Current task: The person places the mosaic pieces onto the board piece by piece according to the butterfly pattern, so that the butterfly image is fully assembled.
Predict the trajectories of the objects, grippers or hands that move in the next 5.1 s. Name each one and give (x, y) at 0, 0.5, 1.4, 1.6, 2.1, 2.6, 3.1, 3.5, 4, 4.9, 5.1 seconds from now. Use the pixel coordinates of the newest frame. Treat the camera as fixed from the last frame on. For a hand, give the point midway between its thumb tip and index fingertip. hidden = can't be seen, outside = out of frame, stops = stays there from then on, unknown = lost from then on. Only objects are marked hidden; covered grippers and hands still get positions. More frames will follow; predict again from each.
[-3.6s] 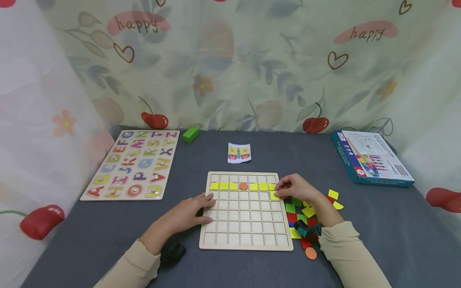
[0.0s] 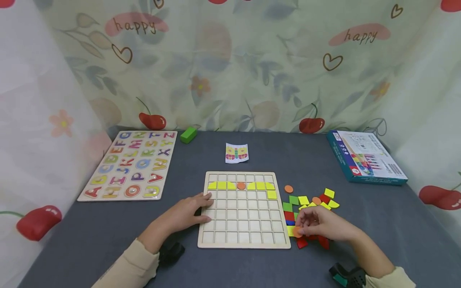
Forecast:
orange round tile: (298, 231) (268, 204) (262, 194) stops
yellow square tile: (303, 200) (303, 200) (303, 200) (303, 200) (303, 200) (303, 200) (304, 200) (296, 195) (273, 190) (252, 194) (252, 194)
right hand: (294, 225) (266, 200) (264, 188) (270, 186) (292, 189) (301, 197) (302, 195) (294, 189) (271, 185) (251, 189) (252, 188)

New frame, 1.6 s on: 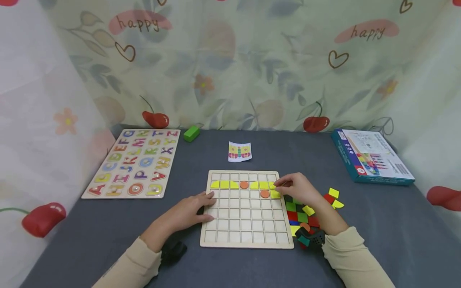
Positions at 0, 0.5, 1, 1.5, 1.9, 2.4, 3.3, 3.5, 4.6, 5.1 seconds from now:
yellow square tile: (307, 200) (307, 200) (307, 200) (307, 200) (300, 195) (276, 190) (255, 194) stops
right hand: (273, 186) (296, 188) (304, 197) (306, 195) (297, 188) (274, 184) (254, 188) (255, 187) (293, 192) (296, 197)

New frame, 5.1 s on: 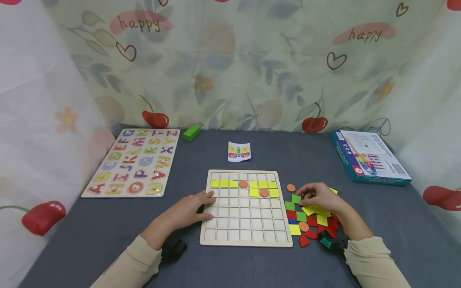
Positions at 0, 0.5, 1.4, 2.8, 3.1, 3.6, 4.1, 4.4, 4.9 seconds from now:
green square tile: (296, 198) (296, 195) (257, 188) (244, 193) stops
right hand: (295, 197) (294, 190) (257, 183) (246, 186) (250, 185) (275, 186) (308, 184) (321, 184) (331, 190)

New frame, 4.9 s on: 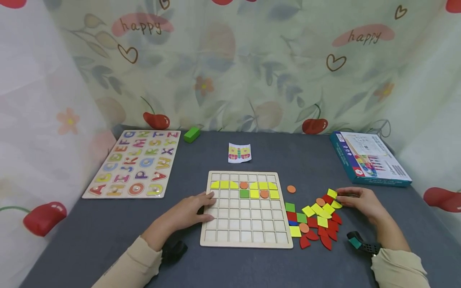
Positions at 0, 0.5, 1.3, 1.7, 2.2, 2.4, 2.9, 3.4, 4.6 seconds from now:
yellow square tile: (332, 194) (332, 193) (326, 189) (302, 183) (277, 179) (266, 178) (239, 185) (234, 193) (234, 194)
right hand: (332, 192) (330, 192) (324, 186) (301, 180) (276, 175) (265, 175) (241, 181) (235, 188) (280, 179)

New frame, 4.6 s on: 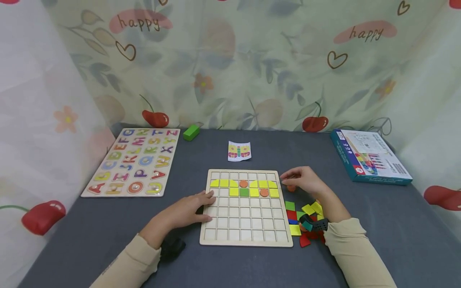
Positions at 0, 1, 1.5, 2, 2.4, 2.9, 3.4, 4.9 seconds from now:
orange round tile: (291, 187) (288, 186) (271, 182) (243, 183) (226, 187) (224, 191) stops
right hand: (280, 178) (287, 182) (269, 178) (243, 179) (226, 182) (224, 187) (231, 186) (302, 203)

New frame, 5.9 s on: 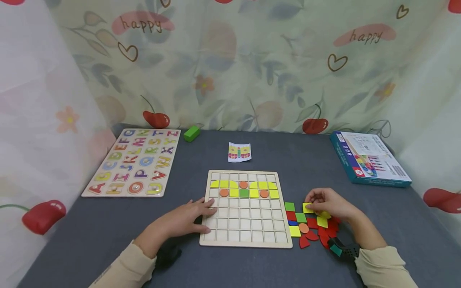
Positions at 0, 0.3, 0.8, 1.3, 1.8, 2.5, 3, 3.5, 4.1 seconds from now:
yellow square tile: (308, 208) (299, 202) (267, 194) (239, 190) (218, 191) (214, 192) stops
right hand: (303, 203) (294, 197) (264, 189) (238, 186) (220, 186) (215, 187) (217, 188) (250, 188) (306, 186)

